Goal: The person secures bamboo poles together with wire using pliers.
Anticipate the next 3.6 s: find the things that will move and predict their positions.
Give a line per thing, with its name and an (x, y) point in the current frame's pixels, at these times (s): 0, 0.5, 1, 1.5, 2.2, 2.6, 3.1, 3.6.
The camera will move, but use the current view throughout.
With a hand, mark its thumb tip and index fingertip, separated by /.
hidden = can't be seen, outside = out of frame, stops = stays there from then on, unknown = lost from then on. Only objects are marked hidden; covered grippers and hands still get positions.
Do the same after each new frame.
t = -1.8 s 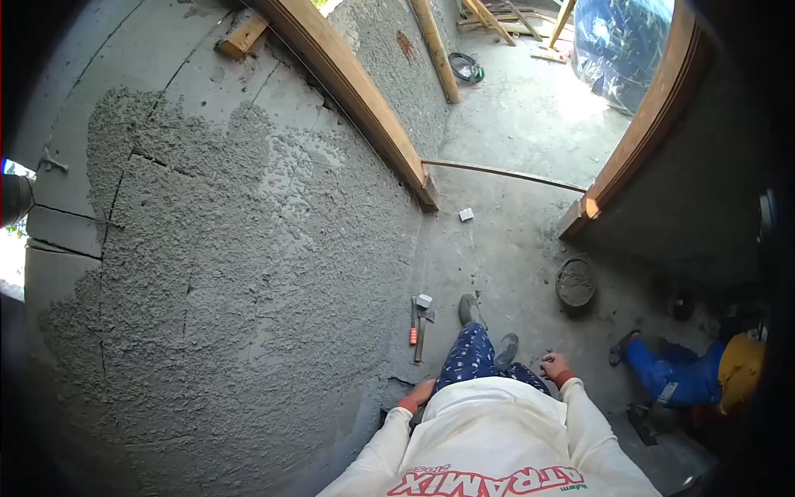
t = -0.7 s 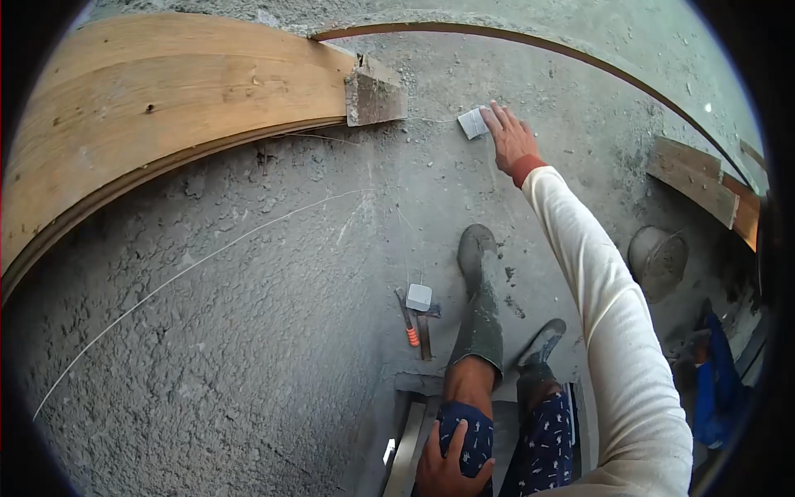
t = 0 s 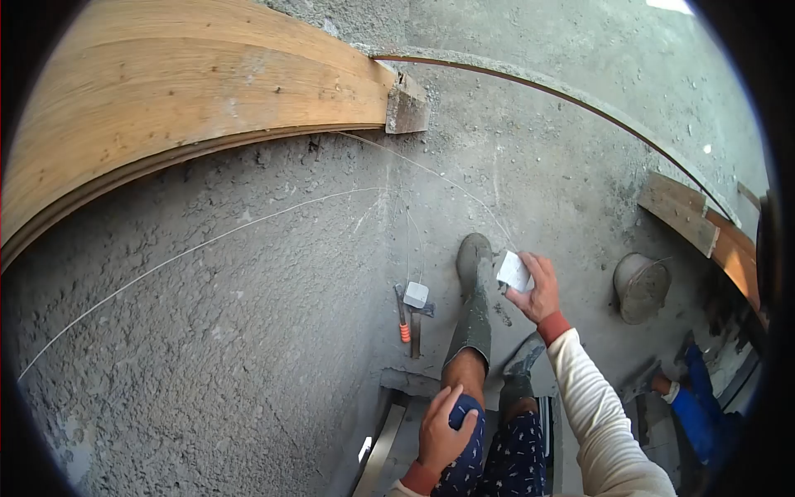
small white block with string wound around it: (515, 272) (555, 385) (550, 388) (549, 398) (574, 478) outside outside hidden
long metal nail: hidden hidden hidden hidden (512, 403) outside outside hidden
left hand: (475, 415)/(456, 385) (356, 196)/(358, 188) (314, 152)/(333, 149) (317, 160)/(334, 163) (476, 429)/(487, 434) outside outside unknown
right hand: (512, 292)/(523, 256) (550, 404)/(567, 365) (541, 409)/(562, 374) (541, 416)/(562, 382) outside/(574, 455) outside outside unknown

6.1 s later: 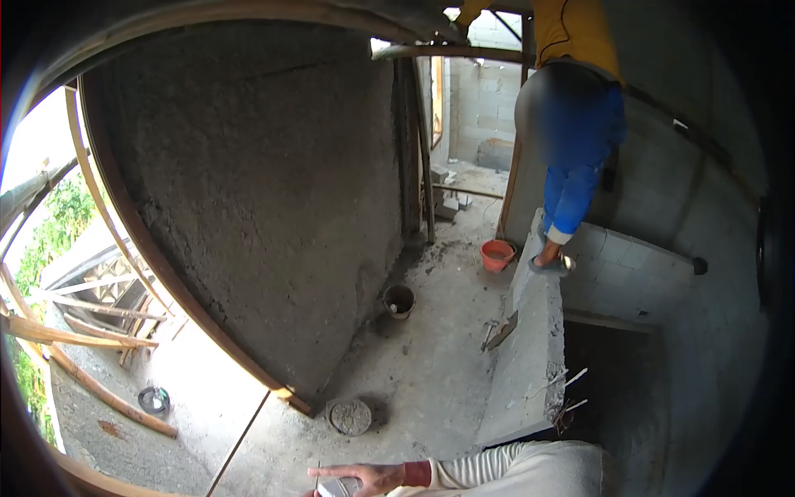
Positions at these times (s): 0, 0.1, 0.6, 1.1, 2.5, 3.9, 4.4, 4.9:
small white block with string wound around it: hidden (336, 485) (341, 494) (333, 474) (326, 471) (319, 478) outside outside
long metal nail: hidden (317, 480) (313, 476) (311, 481) outside hidden hidden hidden

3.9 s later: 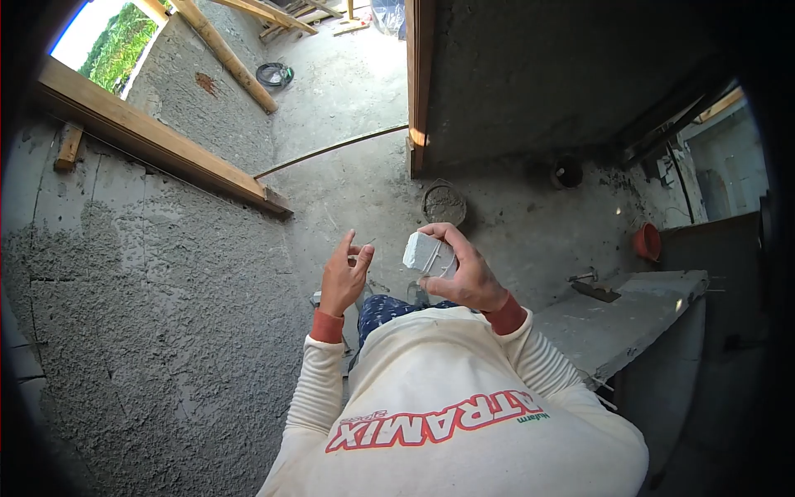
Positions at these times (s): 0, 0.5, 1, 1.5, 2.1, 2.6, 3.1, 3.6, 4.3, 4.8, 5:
small white block with string wound around it: (430, 255) (381, 274) (369, 297) (367, 320) (370, 358) (313, 415) (265, 470) (342, 460) (362, 484) outside (378, 495)
left hand: (369, 248)/(359, 240) (371, 256)/(381, 264) (346, 278)/(356, 273) (346, 310)/(351, 299) (357, 356)/(345, 341) (292, 422)/(297, 406) (262, 479)/(263, 471) (336, 467)/(340, 463) (362, 496)/(363, 494) outside outside
right hand: (428, 284)/(424, 232) (428, 279)/(419, 252) (395, 272)/(393, 267) (387, 304)/(382, 299) (382, 334)/(378, 330) (323, 393)/(324, 392) (316, 467)/(318, 468) (329, 460)/(331, 461) (369, 484)/(373, 485) (375, 484)/(378, 481) (385, 489)/(390, 488)

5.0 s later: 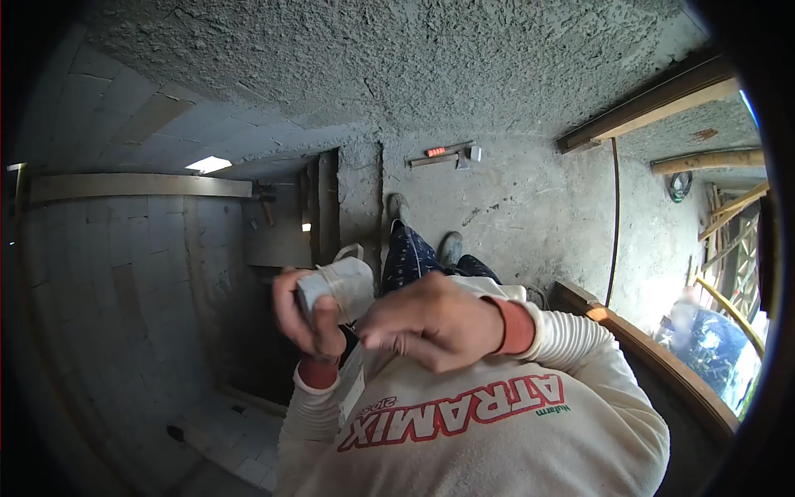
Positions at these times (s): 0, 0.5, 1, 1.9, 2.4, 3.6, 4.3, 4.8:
small white block with string wound around it: (337, 290) (384, 334) (366, 333) (346, 272) (417, 322) (547, 87) (559, 61) (572, 35)
left hand: (320, 308)/(307, 282) (359, 335)/(358, 291) (335, 347)/(348, 282) (334, 293)/(314, 257) (386, 316)/(389, 280) (542, 73)/(538, 69) (554, 55)/(550, 53) (575, 27)/(555, 18)
right hand: (378, 335)/(375, 336) (407, 282)/(399, 281) (409, 294)/(405, 292) (409, 346)/(403, 337) (449, 301)/(440, 297) (663, 38)/(652, 26) unknown

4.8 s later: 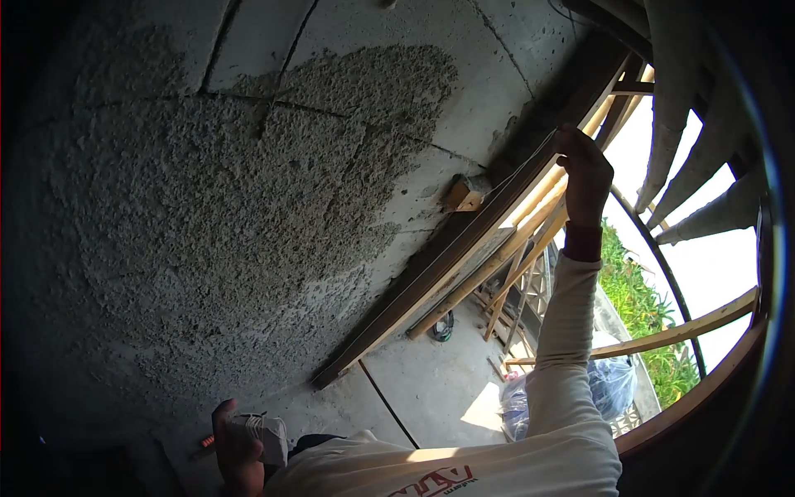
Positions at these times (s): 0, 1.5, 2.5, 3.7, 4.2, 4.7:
small white block with string wound around it: (258, 440) outside hidden outside outside outside
long metal nail: hidden outside (240, 452) (188, 455) stops
left hand: (256, 444)/(239, 408) outside unknown
right hand: (567, 137)/(565, 125) outside outside/(200, 478) (227, 492)/(229, 492) (220, 482)/(221, 481) outside

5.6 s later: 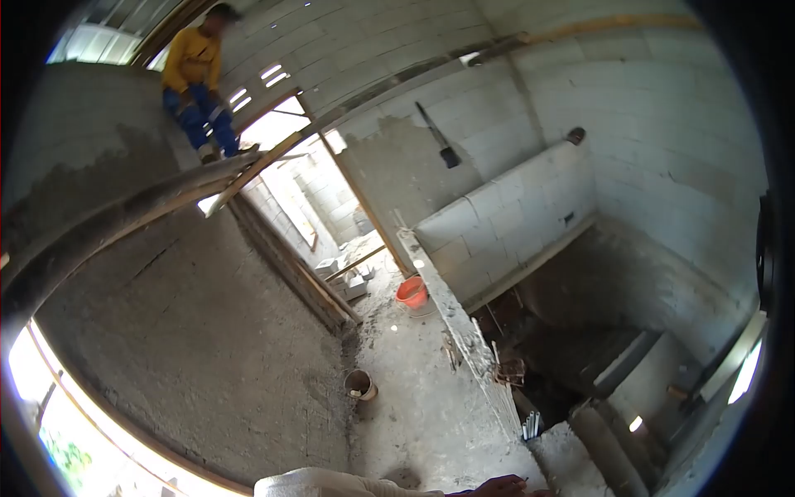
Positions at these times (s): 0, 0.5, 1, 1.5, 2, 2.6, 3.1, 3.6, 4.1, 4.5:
small white block with string wound around it: hidden hidden hidden (478, 478) outside outside outside outside outside outside

